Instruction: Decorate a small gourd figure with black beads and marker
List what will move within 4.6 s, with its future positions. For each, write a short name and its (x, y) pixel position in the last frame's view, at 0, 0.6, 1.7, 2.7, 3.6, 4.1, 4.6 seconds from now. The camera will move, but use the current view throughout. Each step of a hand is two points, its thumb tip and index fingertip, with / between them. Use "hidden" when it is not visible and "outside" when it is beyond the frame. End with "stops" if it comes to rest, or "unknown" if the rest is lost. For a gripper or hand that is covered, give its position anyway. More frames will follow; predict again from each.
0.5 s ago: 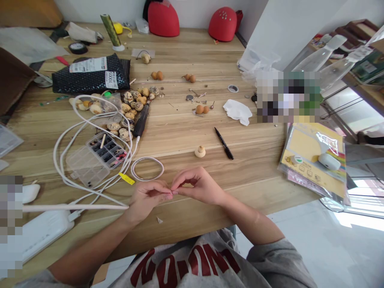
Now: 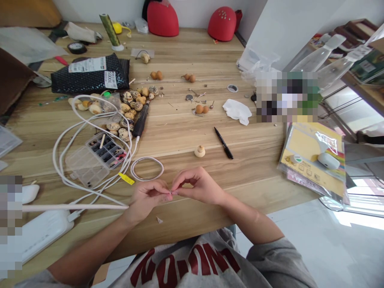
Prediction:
thin white tape roll: (147, 169) (147, 169) (147, 169) (148, 170) (155, 171) (159, 171) (159, 171)
left hand: (174, 197)/(168, 197) (175, 196)/(171, 195) (171, 194)/(169, 194) (161, 178)/(165, 169) (162, 184)/(168, 176) (163, 187)/(169, 183) (163, 186)/(171, 183)
right hand: (172, 194)/(173, 194) (172, 198)/(174, 194) (170, 199)/(170, 193) (178, 182)/(171, 182) (182, 183)/(184, 179) (183, 177)/(182, 172) (184, 178)/(185, 180)

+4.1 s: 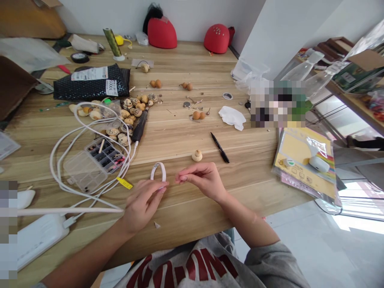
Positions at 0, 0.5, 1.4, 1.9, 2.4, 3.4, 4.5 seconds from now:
thin white tape roll: (158, 174) (158, 174) (154, 174) (156, 186) (174, 213) (168, 217) (185, 170)
tiny black bead: hidden hidden (204, 184) (204, 184) (204, 184) (202, 184) (210, 158)
left hand: (161, 190)/(167, 186) (161, 190)/(169, 187) (158, 191)/(164, 191) (160, 198)/(164, 187) (176, 223)/(176, 220) (170, 219)/(171, 221) (208, 168)/(205, 163)
right hand: (181, 179)/(180, 176) (181, 181)/(183, 183) (191, 161)/(190, 158) (235, 124)/(235, 124) (178, 235)/(171, 232) (206, 186)/(200, 187) (213, 158)/(218, 160)

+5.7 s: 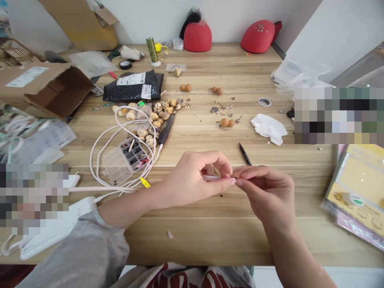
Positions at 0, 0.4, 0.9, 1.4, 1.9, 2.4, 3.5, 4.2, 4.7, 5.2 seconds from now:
thin white tape roll: (212, 176) (213, 177) (210, 172) (211, 177) (214, 181) (206, 173) (189, 167) (188, 171) stops
tiny black bead: (234, 178) (234, 188) (234, 196) (236, 199) hidden hidden (221, 167) stops
left hand: (234, 183)/(227, 179) (235, 183)/(226, 180) (222, 172)/(229, 173) (220, 177)/(229, 177) (222, 182)/(231, 183) (225, 173)/(228, 170) (211, 171)/(216, 171) (217, 175)/(214, 177) (216, 171)/(213, 172) (215, 166)/(214, 169)
right hand: (235, 182)/(243, 179) (234, 182)/(243, 184) (238, 193)/(232, 195) (244, 203)/(233, 200) (246, 211)/(235, 218) (237, 197)/(233, 201) (228, 172)/(231, 173) (227, 177)/(237, 178) (224, 178)/(232, 172) (225, 176)/(234, 171)

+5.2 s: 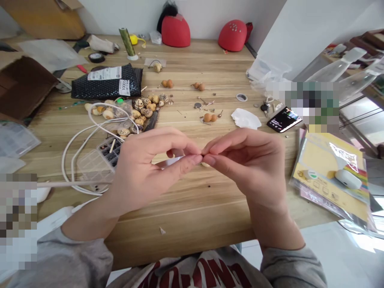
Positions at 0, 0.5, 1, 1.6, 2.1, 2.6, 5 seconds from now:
thin white tape roll: (171, 162) (176, 156) (175, 159) (175, 161) (175, 162) (175, 163) (174, 140)
left hand: (197, 155)/(197, 159) (198, 154)/(199, 152) (198, 154)/(202, 149) (196, 156)/(196, 155) (197, 158)/(196, 159) (192, 158)/(194, 162) (179, 138)/(185, 138)
right hand: (205, 162)/(213, 157) (206, 156)/(209, 153) (204, 157)/(208, 154) (208, 157)/(199, 159) (209, 159)/(198, 165) (209, 160)/(194, 169) (220, 194)/(236, 227)

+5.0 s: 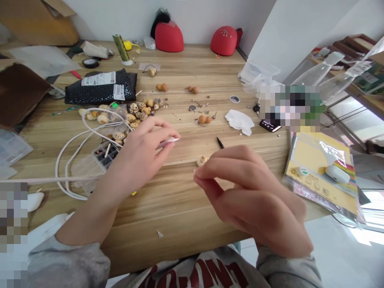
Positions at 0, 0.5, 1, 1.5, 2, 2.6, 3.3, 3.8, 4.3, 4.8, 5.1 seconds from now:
thin white tape roll: (167, 142) (166, 146) (166, 149) (167, 151) (158, 154) stops
left hand: (172, 140)/(179, 141) (165, 144)/(172, 124) unknown
right hand: (208, 192)/(225, 223) (200, 181)/(212, 206) (208, 164)/(211, 178) (203, 161)/(210, 170) (217, 158)/(225, 157) (211, 168)/(217, 163) (209, 169)/(212, 163) (207, 169)/(210, 166) (208, 169)/(209, 167) stops

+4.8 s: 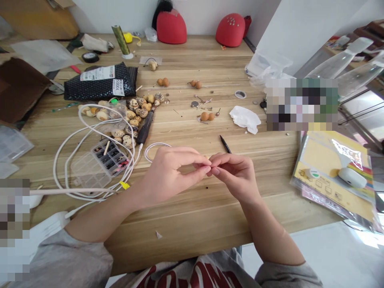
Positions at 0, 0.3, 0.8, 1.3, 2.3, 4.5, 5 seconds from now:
left hand: (209, 168)/(211, 170) (209, 169)/(210, 170) (204, 167)/(209, 170) (202, 167)/(208, 170) (190, 162)/(196, 165) unknown
right hand: (211, 170)/(211, 170) (211, 169)/(210, 170) (208, 169)/(208, 171) (206, 170)/(208, 173) (217, 161)/(218, 163) (211, 168)/(212, 169) (211, 168)/(213, 169)

